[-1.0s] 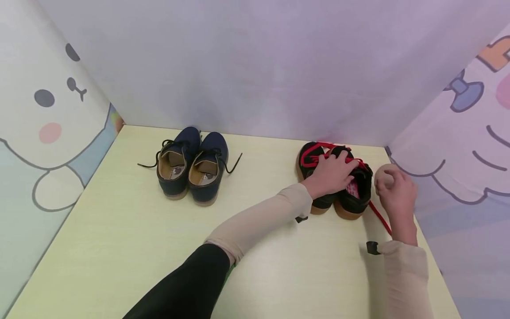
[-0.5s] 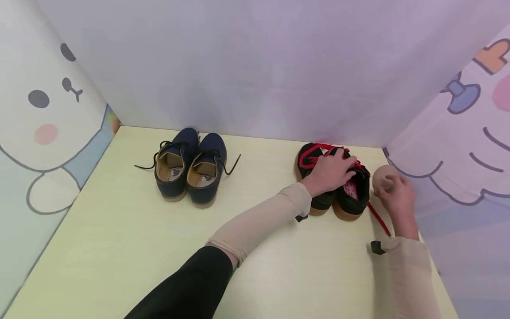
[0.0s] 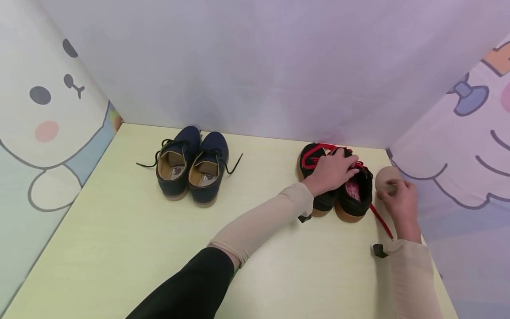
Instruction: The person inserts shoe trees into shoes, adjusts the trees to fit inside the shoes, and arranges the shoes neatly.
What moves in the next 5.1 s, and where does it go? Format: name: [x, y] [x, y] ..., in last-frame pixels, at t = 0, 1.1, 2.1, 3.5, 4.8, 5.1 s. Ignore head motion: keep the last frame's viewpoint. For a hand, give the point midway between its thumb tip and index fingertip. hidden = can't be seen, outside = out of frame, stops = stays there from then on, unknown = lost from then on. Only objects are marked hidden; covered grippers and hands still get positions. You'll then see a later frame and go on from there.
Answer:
beige shoe tree: [387, 181] [390, 189] [389, 192] [365, 193] [359, 186] [357, 185]
right hand: [390, 188] [400, 197] [399, 202] [378, 203] [365, 187] [363, 185]

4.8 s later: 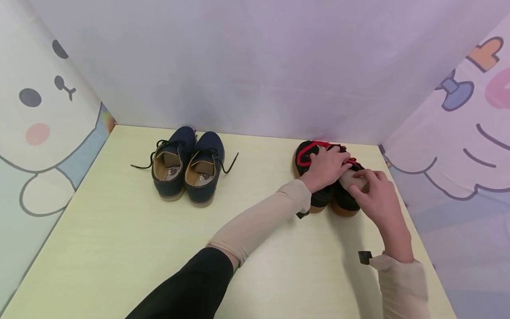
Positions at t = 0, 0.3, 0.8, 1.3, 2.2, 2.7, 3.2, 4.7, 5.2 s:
left hand: [354, 163] [353, 164] [352, 166] [349, 168] [348, 176] [349, 176] [350, 177] [348, 173] [348, 172]
right hand: [359, 182] [357, 181] [357, 176] [361, 172] [357, 174] [357, 173] [369, 178] stops

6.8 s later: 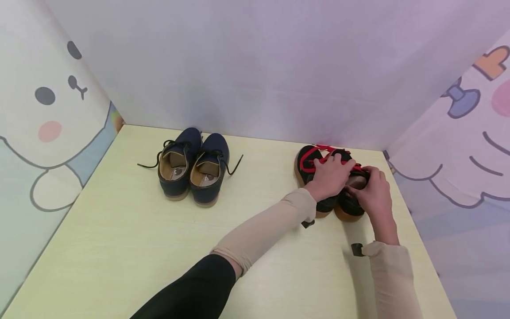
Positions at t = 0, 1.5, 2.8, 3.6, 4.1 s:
right hand: [360, 178] [370, 174] [367, 178] stops

